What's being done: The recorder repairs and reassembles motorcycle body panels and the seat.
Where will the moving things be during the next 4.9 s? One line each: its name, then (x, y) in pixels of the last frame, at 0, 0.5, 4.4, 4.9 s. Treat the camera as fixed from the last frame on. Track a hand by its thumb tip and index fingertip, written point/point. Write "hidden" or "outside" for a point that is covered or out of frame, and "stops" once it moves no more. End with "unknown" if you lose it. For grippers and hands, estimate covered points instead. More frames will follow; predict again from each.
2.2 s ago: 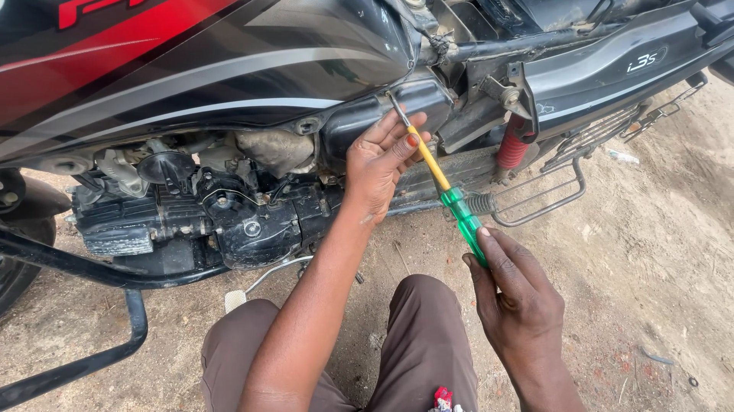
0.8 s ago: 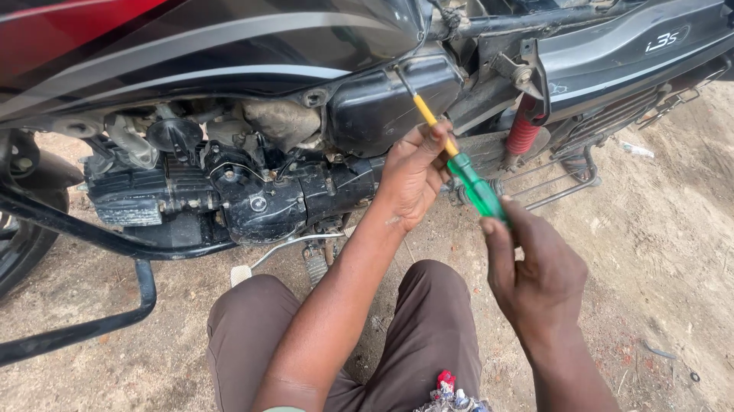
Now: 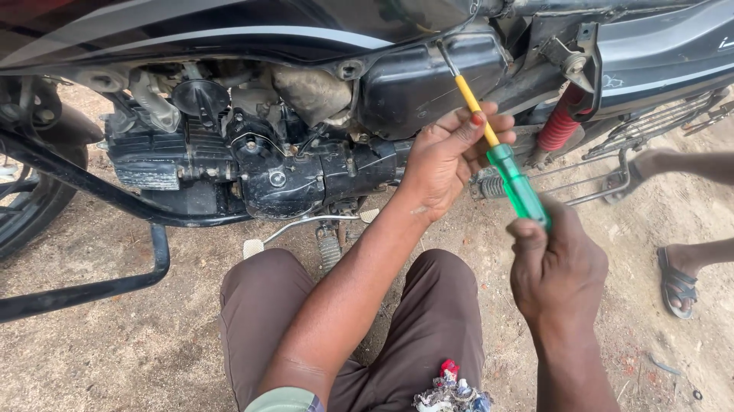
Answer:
green and yellow screwdriver: (493, 141) (510, 129) (557, 363) hidden
black and silver Hero side panel: hidden hidden (402, 191) (370, 186)
right hand: (519, 210)/(534, 199) (541, 199)/(554, 179) (540, 183)/(525, 160) (566, 165)/(525, 147)

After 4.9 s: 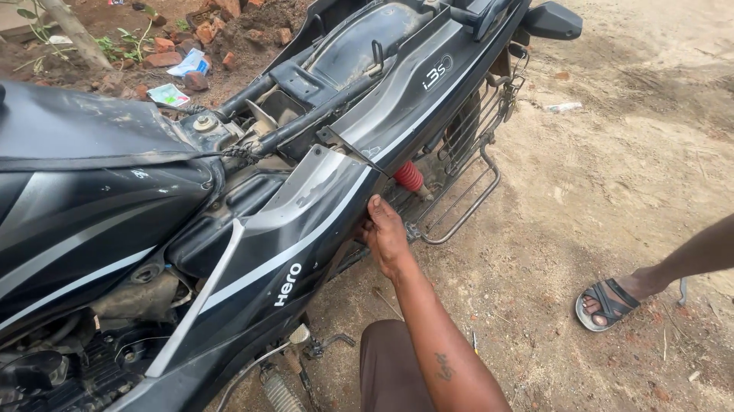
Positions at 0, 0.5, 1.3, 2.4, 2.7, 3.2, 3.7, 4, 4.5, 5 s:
green and yellow screwdriver: (464, 347) (464, 347) (464, 347) (464, 347) (464, 347) (464, 347) (464, 347) (464, 347) (464, 347) (466, 362)
black and silver Hero side panel: (255, 300) (207, 270) (180, 296) (206, 278) (144, 288) (169, 269) stops
handful of small metal screws: hidden hidden hidden hidden hidden hidden hidden outside (249, 409) (249, 403)
right hand: (378, 194)/(359, 191) (339, 178)/(359, 160) (361, 172)/(374, 163) (213, 180)/(242, 195) (218, 212)/(233, 226) (292, 358)/(299, 355) (176, 332)/(175, 325) (160, 317)/(169, 318) (358, 331)/(353, 316) (459, 391)/(473, 391)

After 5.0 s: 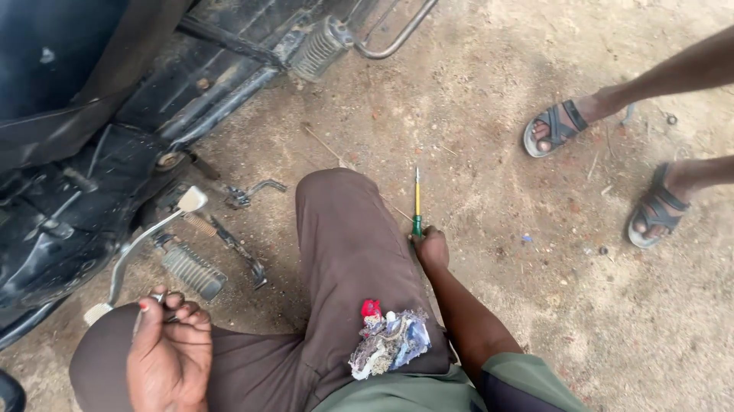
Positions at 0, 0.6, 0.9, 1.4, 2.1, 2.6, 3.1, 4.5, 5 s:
green and yellow screwdriver: (417, 209) (397, 198) (289, 240) (285, 236) (220, 209) (219, 208) (202, 224) (192, 209) (199, 230)
handful of small metal screws: (164, 304) (144, 242) (150, 220) (135, 220) hidden hidden hidden hidden hidden
left hand: (139, 302)/(155, 295) (120, 233)/(136, 225) (122, 214)/(140, 199) (102, 214)/(125, 202) (51, 169)/(66, 152) (72, 159)/(84, 152) (103, 190)/(126, 173) (104, 200)/(141, 188) (125, 199)/(147, 182)
right hand: (410, 237)/(424, 235) (409, 234)/(408, 201) (312, 270)/(298, 235) (305, 262)/(294, 237) (239, 251)/(231, 222) (224, 259)/(219, 224) (215, 259)/(204, 260) (251, 252)/(231, 257) (204, 309)/(213, 257)

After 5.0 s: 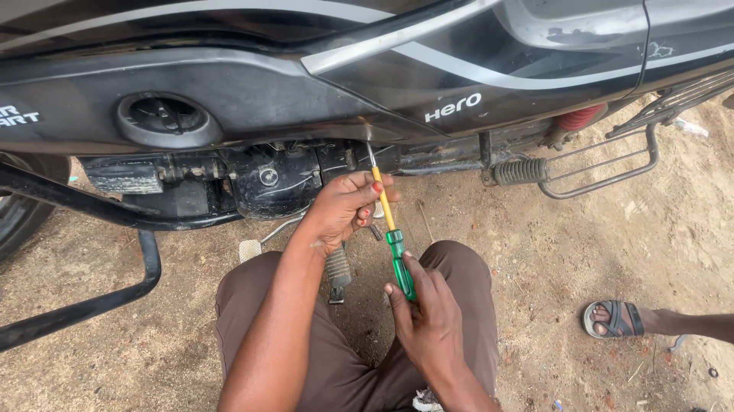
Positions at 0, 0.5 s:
right hand: (398, 277)/(412, 249) (426, 260)/(396, 259)

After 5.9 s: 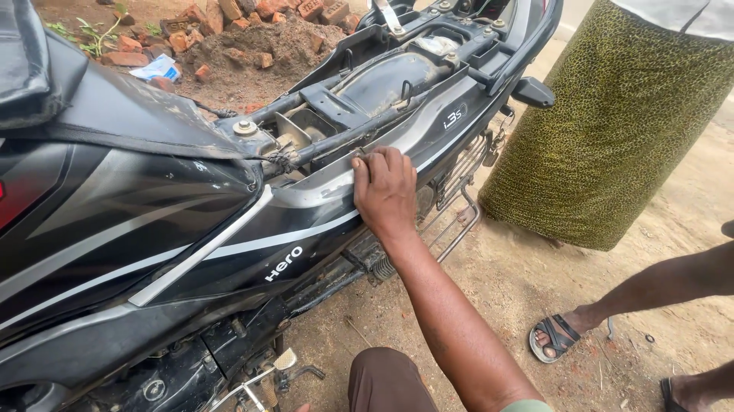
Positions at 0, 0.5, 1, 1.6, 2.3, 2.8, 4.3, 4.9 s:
green and yellow screwdriver: hidden (328, 390) (421, 231) (403, 202) (403, 189) (417, 181) (424, 189) (422, 182)
right hand: (357, 160)/(367, 161) (348, 196)/(355, 181) (459, 294)/(470, 258) (440, 264)/(442, 224) (454, 235)/(447, 210) (463, 233)/(459, 202) (470, 215)/(469, 186) (479, 198)/(457, 193)

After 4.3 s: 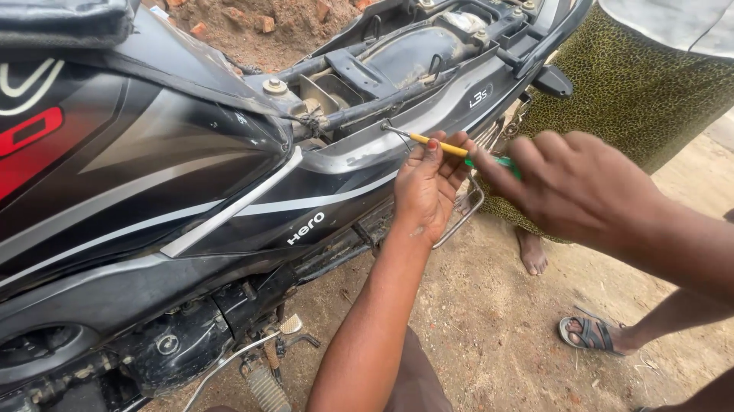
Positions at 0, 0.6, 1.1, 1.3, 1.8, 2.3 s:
green and yellow screwdriver: (461, 152) (457, 146) (457, 144) (460, 153) (456, 151) (453, 167)
left hand: (433, 142)/(444, 134) (430, 142)/(443, 133) (425, 140)/(437, 129) (425, 141)/(438, 132) (421, 144)/(432, 137) (416, 155)/(429, 143)
right hand: (510, 177)/(509, 149) (516, 163)/(493, 158) (504, 148)/(507, 170) (525, 178)/(491, 151) (509, 176)/(473, 149) (466, 202)/(479, 180)

